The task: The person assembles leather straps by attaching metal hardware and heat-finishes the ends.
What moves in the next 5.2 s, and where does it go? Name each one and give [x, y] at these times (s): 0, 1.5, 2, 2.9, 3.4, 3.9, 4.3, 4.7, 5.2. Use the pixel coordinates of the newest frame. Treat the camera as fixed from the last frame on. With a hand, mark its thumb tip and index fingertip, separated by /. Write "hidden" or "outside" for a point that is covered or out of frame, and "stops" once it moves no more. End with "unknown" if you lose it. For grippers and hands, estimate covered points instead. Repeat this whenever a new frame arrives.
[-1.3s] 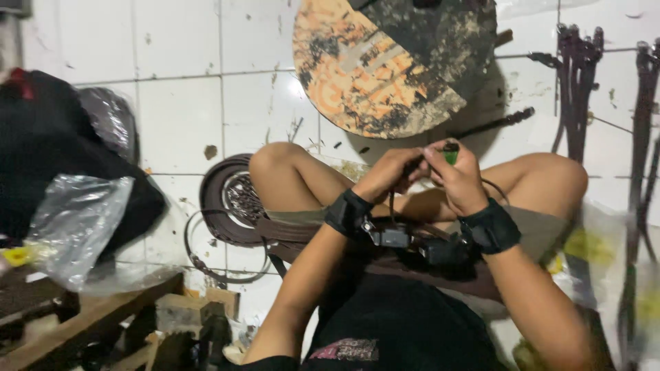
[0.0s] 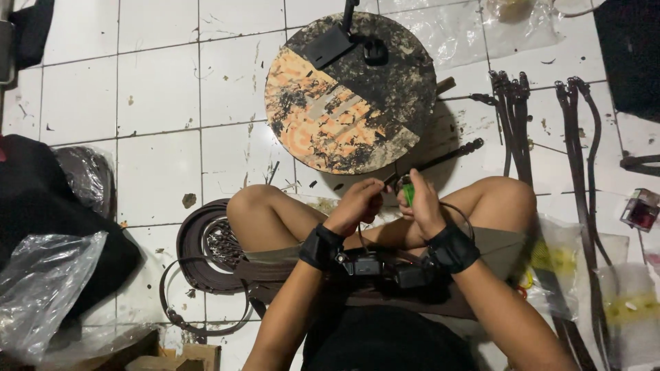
green lighter: [408, 192] [373, 147] stops
brown leather strap with metal hardware: [457, 210] [415, 188] [423, 173] [355, 129] [435, 38] hidden hidden hidden hidden
left hand: [380, 183]/[386, 192] [406, 190]/[417, 183] [340, 115]/[354, 113] [104, 119]/[120, 116] [200, 30]/[201, 29] [276, 83]/[286, 80] [303, 164]/[314, 163] [284, 161]/[298, 155] [271, 152]/[285, 143]
right hand: [413, 172]/[402, 188] [425, 214]/[413, 214] [495, 222]/[507, 223] [621, 151]/[628, 152] [596, 66]/[602, 63] [464, 155]/[463, 144] [374, 240]/[370, 227] [373, 252]/[370, 236] [383, 254]/[378, 248]

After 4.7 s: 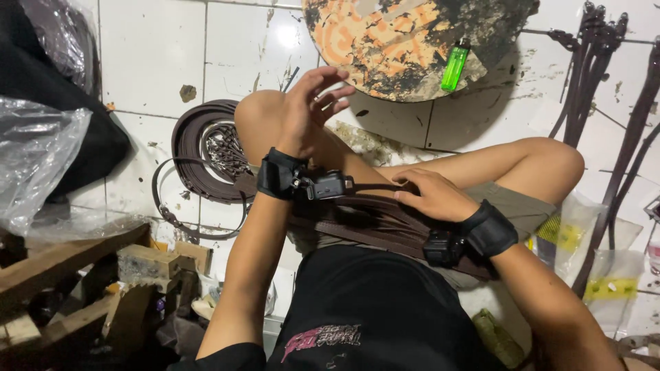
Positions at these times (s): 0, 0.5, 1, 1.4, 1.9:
brown leather strap: [373, 188] [377, 188] [383, 180] [417, 150] [405, 140]
left hand: [315, 75]/[332, 70] [304, 60]/[323, 50] [309, 61]/[327, 46] [399, 140]/[411, 137] [292, 110]/[297, 116]
right hand: [397, 196]/[395, 179] [406, 199]/[401, 192] [422, 186]/[421, 179] [431, 160]/[429, 148] [518, 179]/[511, 166]

